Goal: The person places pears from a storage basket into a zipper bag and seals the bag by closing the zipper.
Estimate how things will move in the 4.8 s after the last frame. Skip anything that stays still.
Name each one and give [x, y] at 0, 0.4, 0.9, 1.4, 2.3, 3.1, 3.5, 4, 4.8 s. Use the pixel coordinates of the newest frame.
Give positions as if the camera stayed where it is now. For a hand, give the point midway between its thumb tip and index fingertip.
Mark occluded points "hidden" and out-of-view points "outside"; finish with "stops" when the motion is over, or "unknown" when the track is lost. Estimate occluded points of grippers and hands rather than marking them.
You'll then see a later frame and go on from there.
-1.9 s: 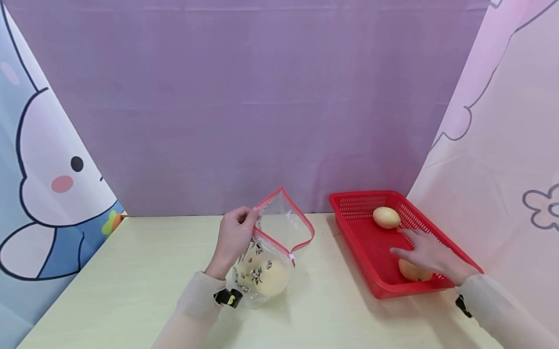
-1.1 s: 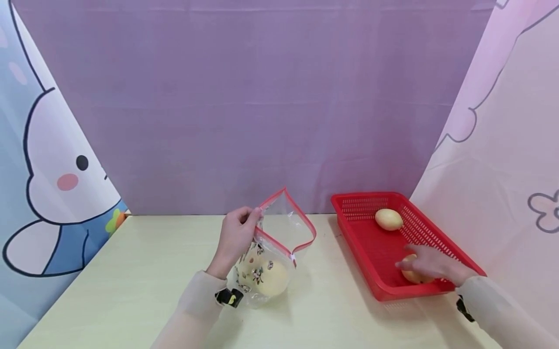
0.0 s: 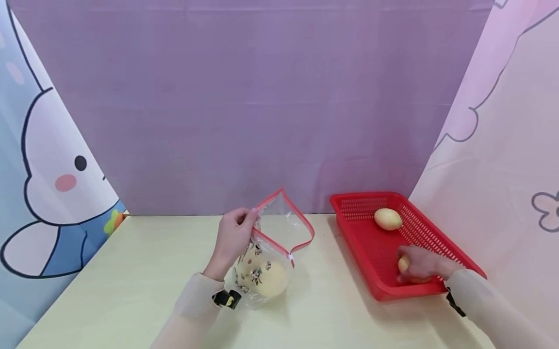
pale yellow pear: [412, 267] [409, 264] [400, 257] [395, 249] [382, 237] [350, 221] [338, 214] [325, 209] [300, 211]
right hand: [396, 273] [394, 269] [385, 260] [381, 251] [368, 240] [338, 222] [327, 214] [313, 210] [288, 209]

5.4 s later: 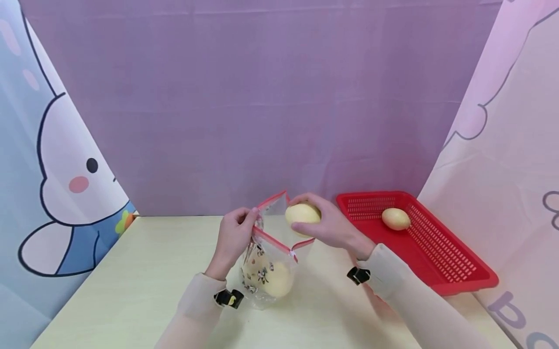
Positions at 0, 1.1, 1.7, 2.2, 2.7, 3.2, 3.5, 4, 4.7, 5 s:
pale yellow pear: [302, 217] [277, 250] [279, 258] stops
right hand: [289, 217] [284, 215] [290, 221] [306, 221] [327, 206] [346, 197] [357, 197] [364, 198] [379, 206] [381, 209]

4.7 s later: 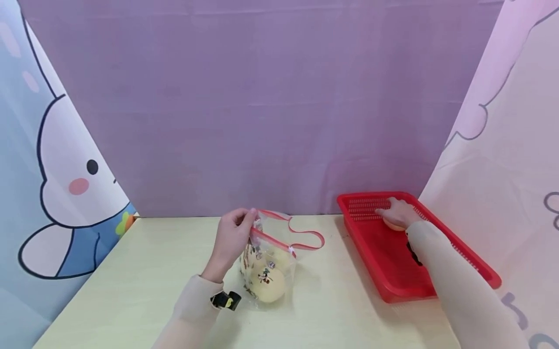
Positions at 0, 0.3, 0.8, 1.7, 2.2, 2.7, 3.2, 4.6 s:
pale yellow pear: [395, 222] [395, 222] [393, 222] [390, 227] [389, 232] [393, 237] [388, 232] hidden
right hand: [380, 207] [382, 210] [383, 214] [381, 224] [377, 229] [379, 232] [373, 230] unknown

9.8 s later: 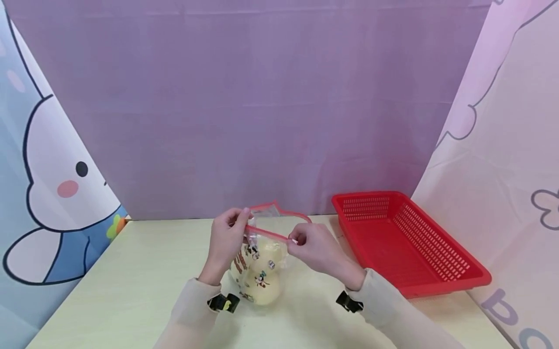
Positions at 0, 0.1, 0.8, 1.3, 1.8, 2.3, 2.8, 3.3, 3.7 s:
clear cartoon-print zipper bag: [262, 257] [263, 256] [267, 258] [270, 260] [274, 261] [274, 254] [275, 253] [279, 251] hidden
left hand: [249, 214] [249, 214] [240, 206] [257, 194] [263, 197] [251, 199] [233, 202] [223, 204] unknown
right hand: [287, 245] [288, 243] [292, 234] [296, 235] [299, 234] [306, 229] [316, 216] [328, 206] unknown

